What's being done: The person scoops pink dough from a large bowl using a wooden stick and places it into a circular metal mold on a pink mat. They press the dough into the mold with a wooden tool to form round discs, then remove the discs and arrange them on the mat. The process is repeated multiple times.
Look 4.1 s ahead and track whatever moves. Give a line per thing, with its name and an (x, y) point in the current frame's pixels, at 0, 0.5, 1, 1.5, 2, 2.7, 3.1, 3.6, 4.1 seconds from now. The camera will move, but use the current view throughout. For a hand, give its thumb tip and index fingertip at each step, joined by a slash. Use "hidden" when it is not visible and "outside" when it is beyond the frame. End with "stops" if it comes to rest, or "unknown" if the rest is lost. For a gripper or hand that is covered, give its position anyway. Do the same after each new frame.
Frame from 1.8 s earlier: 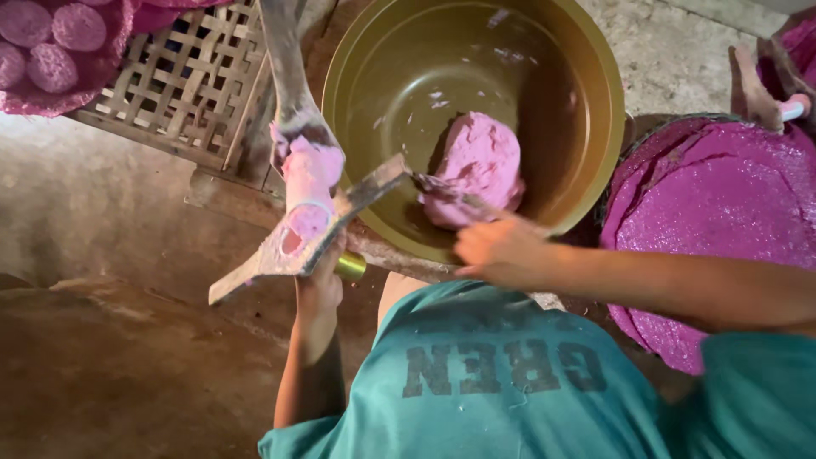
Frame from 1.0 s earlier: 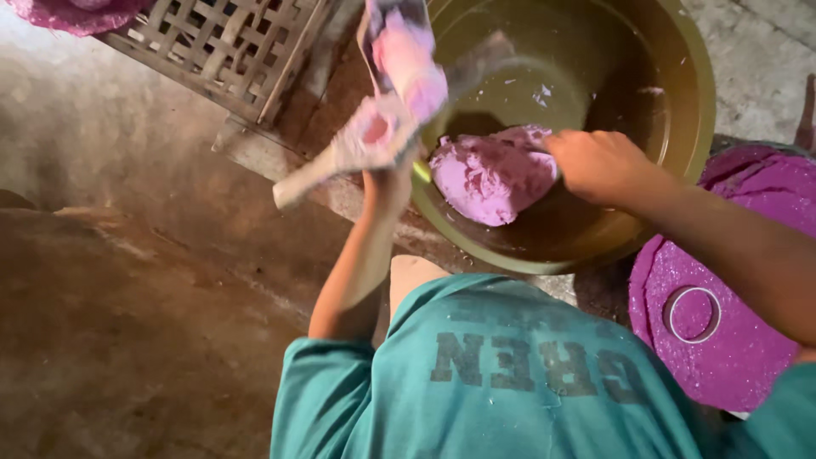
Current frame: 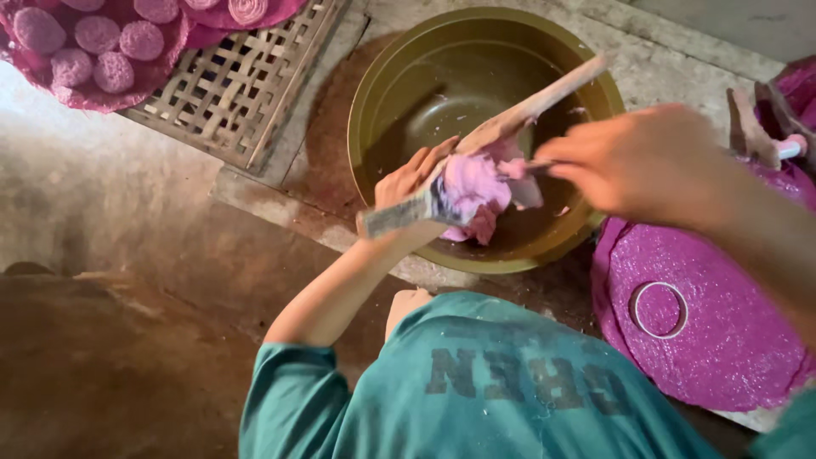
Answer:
wooden press with brass cylinder: (453, 194) (443, 189) (437, 181) (411, 179) (398, 189) (402, 144) (418, 130) (392, 112) (675, 326)
wooden plunger with white piston: (495, 138) (497, 129) (496, 115) (465, 107) (448, 107) (425, 51) (416, 27) (435, 24) outside
thin wooden stick: (525, 167) (498, 192) (475, 189) (484, 172) (477, 154) (452, 125) (467, 124) (459, 225) (440, 216)
left hand: (455, 195)/(455, 141) (458, 203)/(444, 137) (459, 193)/(453, 132) (425, 160)/(420, 109) (399, 150)/(397, 107) (413, 124)/(387, 92) (424, 134)/(413, 107) (427, 135)/(416, 103) (689, 349)/(697, 313)
right hand: (572, 180)/(559, 168) (567, 216)/(560, 204) (525, 207)/(527, 197) (592, 203)/(571, 183) (611, 190)/(593, 170) (507, 192)/(488, 137) (500, 173)/(497, 153) (501, 211)/(493, 163) outside

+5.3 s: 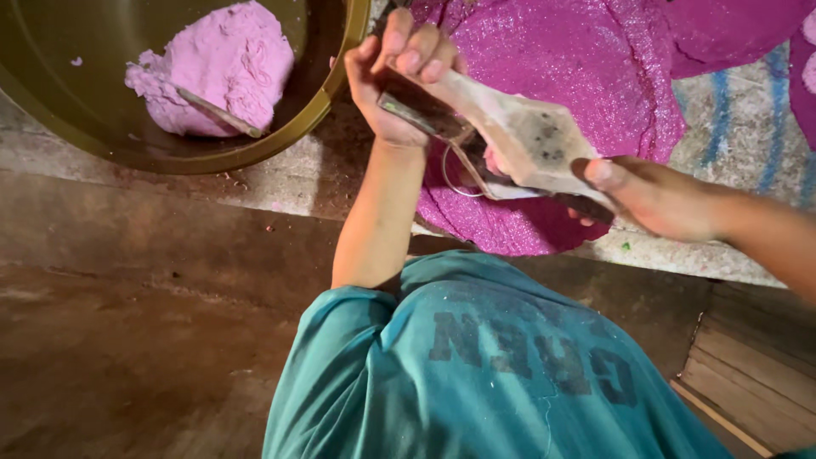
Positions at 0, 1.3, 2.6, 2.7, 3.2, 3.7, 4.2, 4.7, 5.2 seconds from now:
wooden press with brass cylinder: (491, 163) (476, 152) (625, 129) (620, 122) (501, 114) (487, 110) (476, 107) (489, 89) (617, 104)
wooden plunger with white piston: (535, 140) (513, 134) (680, 146) (675, 139) (538, 85) (513, 87) (497, 83) (511, 65) (661, 99)
metal ring mold: (468, 170) (468, 170) (464, 110) (457, 100) (469, 113) (469, 113) (469, 113) (469, 113) (446, 120)
left hand: (364, 50)/(392, 59) (380, 26)/(408, 41) (465, 160)/(446, 56) (464, 148)/(447, 47) outside (387, 3)/(410, 31) outside/(404, 6) outside (434, 160)/(457, 63)
right hand: (599, 166)/(573, 208) (557, 161)/(562, 202) (689, 214)/(620, 177) (686, 202)/(616, 166) (579, 101)/(571, 160) (552, 108)/(570, 147) (535, 98)/(547, 143) (541, 82)/(538, 103) (651, 185)/(600, 163)

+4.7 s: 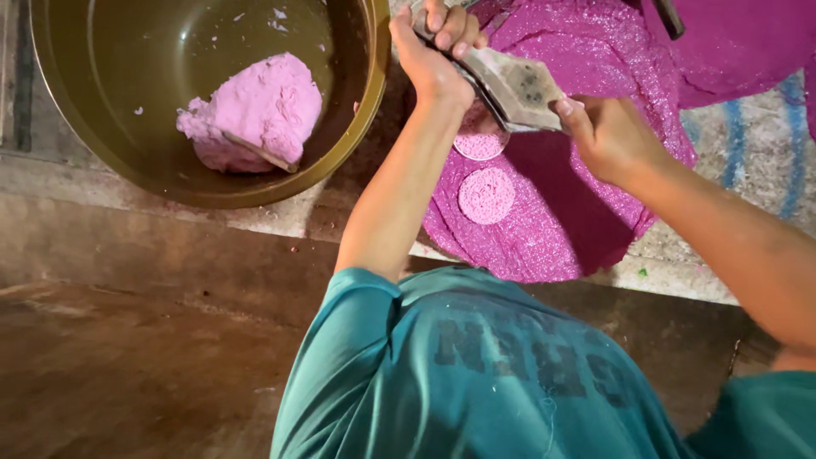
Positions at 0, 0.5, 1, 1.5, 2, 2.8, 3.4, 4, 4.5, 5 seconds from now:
wooden press with brass cylinder: (504, 112) (636, 125) (701, 193) (475, 387) outside outside outside (39, 179) (53, 174) (73, 164)
wooden plunger with white piston: (525, 89) (682, 120) (739, 192) (517, 417) (260, 260) outside outside (32, 96) (45, 84) (64, 71)
thin wooden stick: (259, 150) (259, 150) (259, 150) (259, 150) (229, 130) (179, 97) (202, 156) (38, 165) (22, 179) (40, 175)
metal ring mold: (481, 134) (464, 142) (527, 103) (527, 94) stops
lump of pink dough: (255, 113) (255, 113) (255, 113) (255, 113) (255, 113) (217, 133) (190, 132) hidden hidden hidden
left hand: (402, 2)/(431, 29) (452, 179)/(473, 87) (588, 202)/(654, 86) (441, 435)/(493, 384) (67, 323)/(69, 284) outside outside (64, 174)/(3, 96) (96, 189)/(9, 98) (99, 177)/(23, 81)
right hand: (556, 105)/(556, 123) (671, 208)/(620, 183) (714, 267)/(680, 240) (571, 411)/(541, 355) (304, 218)/(254, 184) (171, 108)/(170, 99) (189, 168)/(196, 168) (26, 184)/(13, 168) (28, 208)/(25, 187) (63, 202)/(52, 175)

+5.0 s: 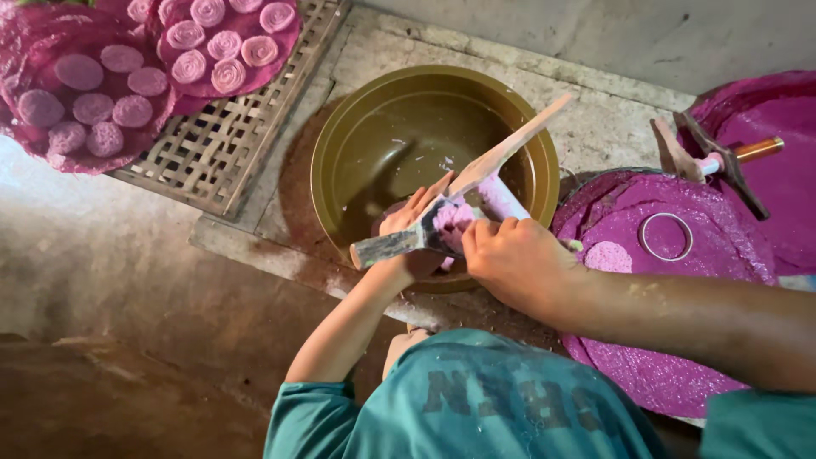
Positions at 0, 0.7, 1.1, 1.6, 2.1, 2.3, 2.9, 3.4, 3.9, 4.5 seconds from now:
wooden press with brass cylinder: (444, 227) (416, 196) (369, 190) (389, 167) (410, 194) (540, 266) (761, 380) (810, 343) (757, 303) (754, 304)
wooden plunger with white piston: (482, 173) (442, 134) (377, 127) (373, 86) (443, 109) (643, 214) (779, 388) outside (808, 346) (804, 350)
thin wooden stick: (469, 229) (446, 198) (453, 177) (437, 173) (462, 248) stops
metal ring mold: (666, 236) (666, 236) (666, 236) (666, 236) (666, 236) (666, 236) (666, 236) (666, 236) (575, 255) (607, 284)
round tray stacked with pink mats: (666, 291) (666, 291) (666, 291) (666, 291) (666, 291) (666, 291) (666, 291) (624, 276) (643, 286) (713, 281)
left hand: (450, 238)/(453, 174) (427, 199)/(408, 143) (389, 170)/(366, 140) (395, 162)/(376, 135) (435, 217)/(436, 190) (551, 300)/(576, 272) (737, 407)/(795, 378) (588, 218)/(559, 169) (548, 297)/(504, 261) (605, 316)/(618, 280)
right hand: (490, 249)/(490, 231) (487, 218)/(482, 202) (509, 213)/(484, 166) (461, 203)/(459, 193) (500, 213)/(481, 184) (711, 192)/(621, 146) (769, 424)/outside outside/(777, 374) (775, 392)/(737, 329) (783, 394)/(736, 339)

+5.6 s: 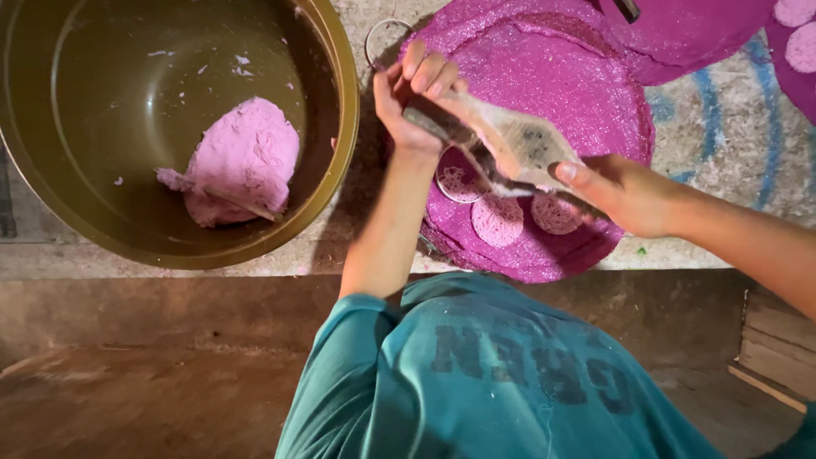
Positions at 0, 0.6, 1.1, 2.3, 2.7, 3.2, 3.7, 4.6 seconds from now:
wooden press with brass cylinder: (485, 159) (482, 160) (467, 146) (496, 149) (447, 122) (455, 100) (463, 93) (538, 49)
wooden plunger with white piston: (525, 147) (516, 143) (502, 132) (534, 118) (466, 97) (478, 74) (485, 70) (568, 44)
metal ring mold: (462, 176) (462, 176) (462, 176) (462, 176) (462, 176) (462, 176) (462, 176) (455, 120)
left hand: (390, 61)/(405, 77) (387, 40)/(405, 60) (378, 36)/(397, 46) (433, 16)/(463, 4) (348, 18)/(366, 39) outside/(379, 15) outside/(397, 13) (429, 116)/(418, 73)
right hand: (562, 165)/(568, 203) (544, 162)/(561, 212) (532, 151)/(526, 160) (575, 141)/(549, 181) (506, 108)/(518, 152) (512, 88)/(524, 116) (526, 80)/(537, 114) (592, 86)/(562, 115)

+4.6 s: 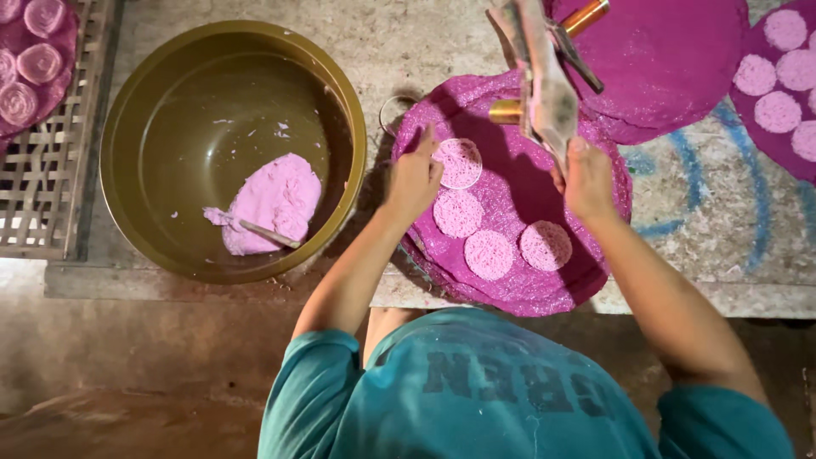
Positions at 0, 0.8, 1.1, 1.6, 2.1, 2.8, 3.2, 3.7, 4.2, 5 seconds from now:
wooden press with brass cylinder: (529, 108) (645, 179) (634, 187) (466, 337) (305, 426) (109, 235) (154, 225) (133, 214) (192, 213) (155, 241)
wooden plunger with white piston: (555, 105) (669, 189) (662, 196) (502, 356) (353, 439) (88, 158) (119, 158) (96, 148) (185, 146) (150, 166)
thin wooden stick: (267, 233) (267, 233) (267, 233) (267, 233) (267, 233) (230, 215) (257, 174) (252, 243) (166, 208) (97, 250)
metal ring mold: (456, 163) (448, 170) (455, 161) (501, 184) stops
lump of pink dough: (272, 204) (272, 204) (272, 204) (272, 204) (272, 204) (241, 206) (260, 214) (206, 220) (132, 273) (132, 273)
left hand: (437, 163)/(429, 127) (466, 190)/(428, 134) (474, 184)/(438, 125) (491, 352)/(511, 298) (299, 412)/(326, 367) (147, 223)/(136, 216) (173, 201)/(148, 187) (151, 193)/(120, 177) (220, 228)/(163, 167) (162, 224)/(126, 173)
right hand: (576, 138)/(554, 164) (677, 237)/(626, 225) (676, 241)/(623, 227) (538, 381)/(554, 322) (387, 416)/(406, 374) (265, 234)/(272, 204) (298, 178)/(306, 174) (292, 240)/(293, 234) (246, 192)/(242, 186) (195, 233)/(193, 213)

